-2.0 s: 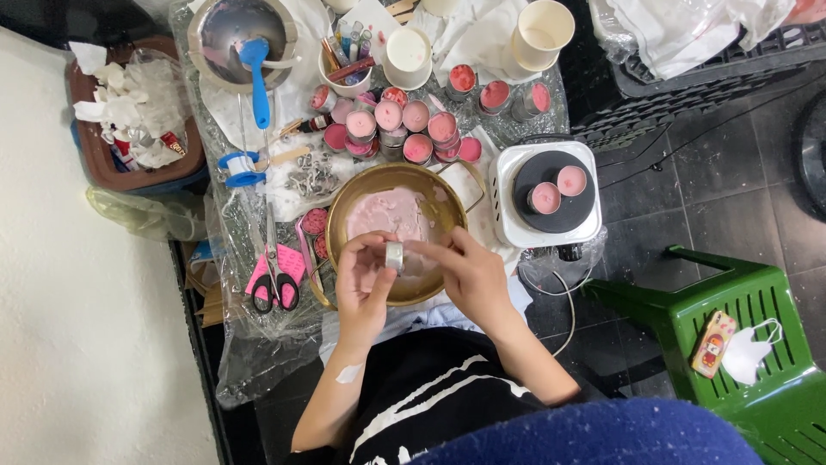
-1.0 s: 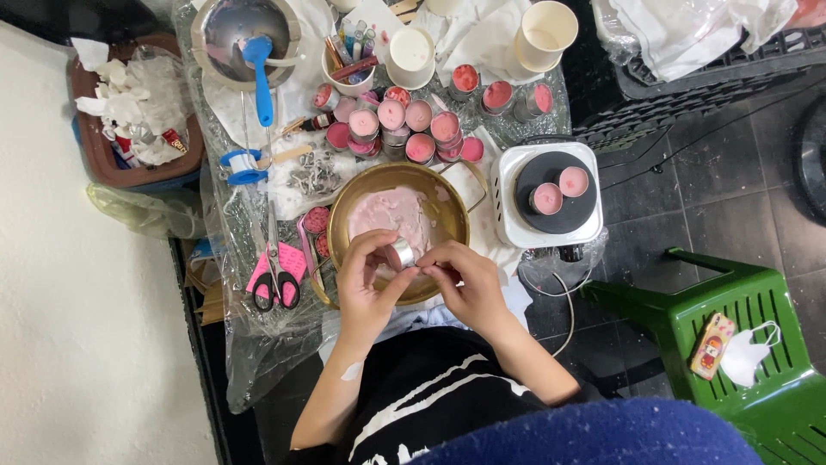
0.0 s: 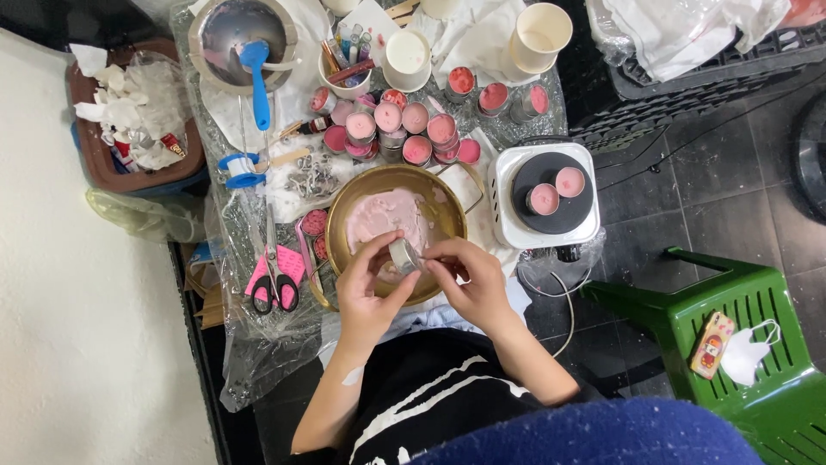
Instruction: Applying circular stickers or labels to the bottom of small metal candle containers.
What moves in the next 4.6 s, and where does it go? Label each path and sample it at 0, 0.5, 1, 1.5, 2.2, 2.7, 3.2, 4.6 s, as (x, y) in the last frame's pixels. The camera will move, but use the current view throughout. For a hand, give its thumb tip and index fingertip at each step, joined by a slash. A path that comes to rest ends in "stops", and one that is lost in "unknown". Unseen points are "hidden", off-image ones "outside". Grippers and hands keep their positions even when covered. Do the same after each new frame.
left hand: (416, 275)/(388, 230) (403, 269)/(389, 236) (379, 264)/(396, 231) (395, 270)/(402, 234) (403, 269)/(388, 237) (408, 275)/(392, 243) (404, 269)/(393, 240) (403, 257)/(409, 221)
right hand: (431, 263)/(430, 252) (435, 255)/(433, 251) (429, 254)/(429, 245) (430, 259)/(426, 251) (408, 253)/(408, 237) (417, 252)/(418, 247) (416, 254)/(417, 247) (431, 253)/(425, 244)

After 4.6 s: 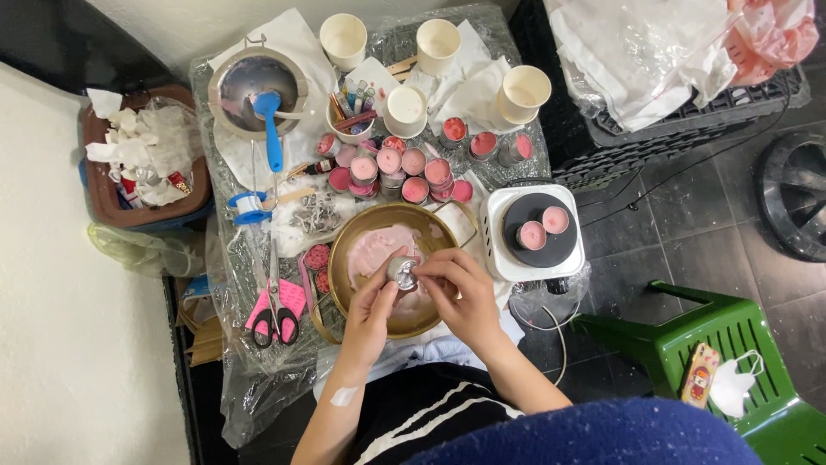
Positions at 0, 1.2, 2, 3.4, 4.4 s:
left hand: (397, 283)/(403, 250) (399, 293)/(382, 261) (405, 299)/(390, 269) (409, 293)/(383, 263) (393, 289)/(384, 254)
right hand: (424, 278)/(418, 270) (426, 281)/(422, 273) (436, 274)/(420, 251) (430, 285)/(430, 275) (432, 271)/(426, 261)

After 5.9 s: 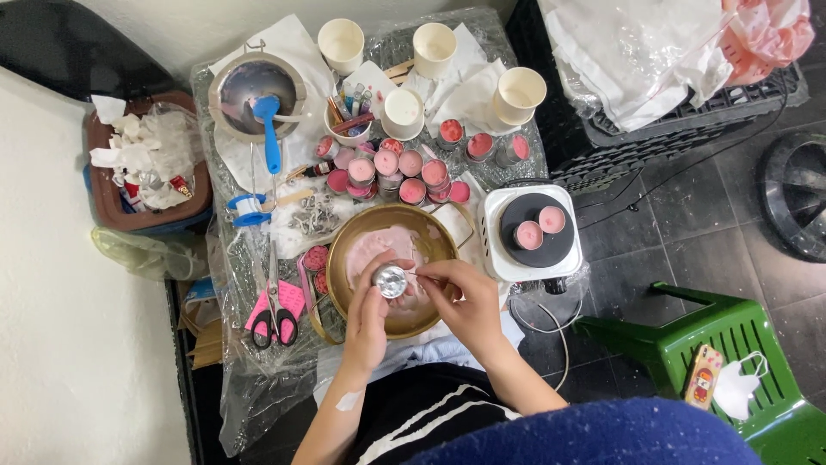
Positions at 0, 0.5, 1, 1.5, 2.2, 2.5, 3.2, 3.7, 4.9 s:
pink tealight candle in metal cup: (390, 280) (403, 285) (401, 276) (402, 281) (404, 281) (408, 281) (398, 278) (398, 280) (378, 282)
thin metal scraping tool: (413, 271) hidden hidden hidden hidden hidden hidden (415, 292) (402, 280)
left hand: (373, 283)/(389, 250) (395, 293)/(403, 257) (409, 297)/(391, 258) (406, 295)/(398, 276) (411, 302)/(394, 263) (403, 295)/(396, 267) (407, 295)/(385, 261) (407, 296)/(390, 260) (352, 279)/(376, 261)
right hand: (424, 280)/(423, 268) (426, 280)/(421, 270) (434, 273)/(431, 263) (430, 273)/(427, 265) (421, 291)/(417, 277) (422, 289)/(424, 286) (434, 276)/(417, 252) (426, 294)/(420, 284) (409, 282)/(417, 282)

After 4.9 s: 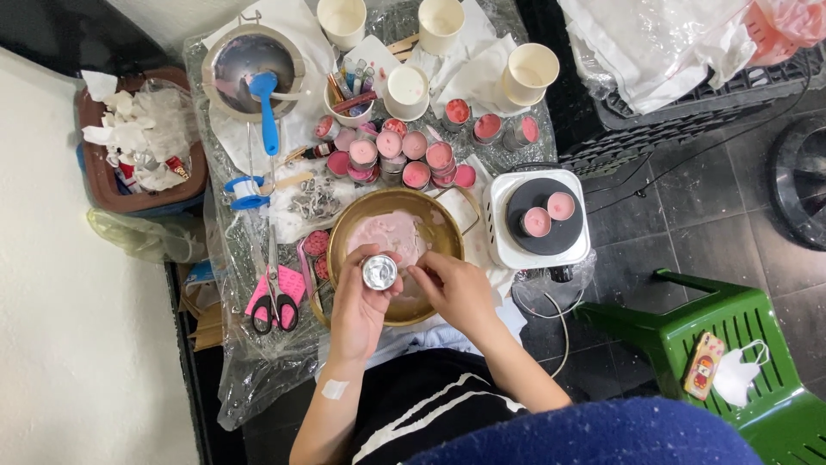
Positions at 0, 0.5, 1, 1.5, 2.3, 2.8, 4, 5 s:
left hand: (353, 268)/(377, 250) (358, 269)/(370, 252) (360, 262)/(373, 244) (374, 267)/(389, 240) (386, 276)/(384, 254) (398, 289)/(374, 258) (397, 288)/(382, 249) (353, 280)/(380, 258)
right hand: (411, 271)/(419, 271) (429, 270)/(410, 247) (428, 278)/(420, 266) (425, 277)/(423, 274) (427, 289)/(431, 295) (443, 273)/(430, 266) (409, 279)/(423, 275) (423, 275)/(420, 265)

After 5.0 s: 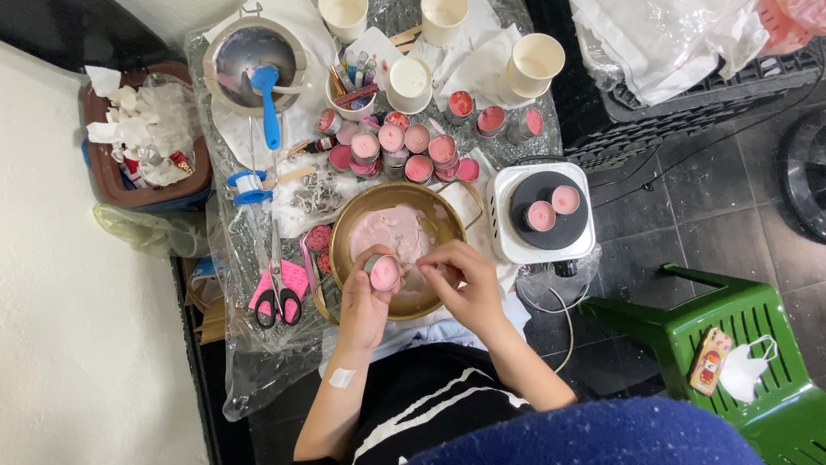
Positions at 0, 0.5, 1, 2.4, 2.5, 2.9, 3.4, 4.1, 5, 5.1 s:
pink tealight candle in metal cup: (382, 271) (396, 277) (400, 275) (382, 251) (385, 254) (393, 252) (405, 266) (394, 256) (410, 276) (401, 271)
thin metal scraping tool: hidden hidden hidden hidden (408, 252) (415, 254) (417, 255) (415, 259) (425, 262) hidden
left hand: (355, 274)/(383, 252) (375, 272)/(402, 257) (386, 276)/(405, 260) (367, 258)/(381, 235) (364, 256)/(389, 238) (371, 256)/(390, 233) (391, 275)/(407, 249) (391, 278)/(384, 243) (406, 293)/(404, 257) (400, 289)/(397, 255)
right hand: (425, 269)/(423, 260) (413, 279)/(416, 274) (417, 272)/(419, 256) (434, 258)/(428, 247) (430, 264)/(420, 249) (428, 266)/(417, 244) (431, 263)/(428, 254) (433, 268)/(429, 258) (438, 266)/(434, 258) (449, 257)/(445, 247)

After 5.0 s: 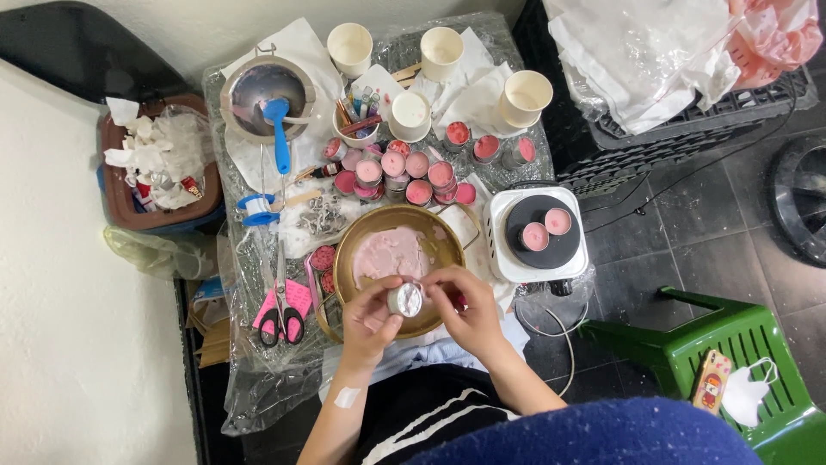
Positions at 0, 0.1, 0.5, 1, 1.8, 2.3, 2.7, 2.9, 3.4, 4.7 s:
pink tealight candle in metal cup: (405, 300) (396, 294) (383, 292) (390, 292) (409, 288) (396, 282) (391, 286) (392, 285) (400, 286) (397, 288)
left hand: (401, 316)/(399, 281) (395, 311)/(393, 279) (381, 300)/(378, 274) (368, 287)/(379, 285) (415, 309)/(395, 270) (393, 296)/(388, 258) (393, 292)/(394, 268) (395, 291)/(396, 267) (402, 294)/(402, 271) (399, 305)/(394, 270)
right hand: (432, 289)/(427, 281) (442, 280)/(438, 271) (441, 284)/(424, 256) (406, 310)/(407, 279) (422, 295)/(412, 268) (430, 291)/(429, 278) (422, 296)/(423, 286) (423, 294)/(424, 284) (417, 295)/(417, 281) (410, 310)/(407, 274)

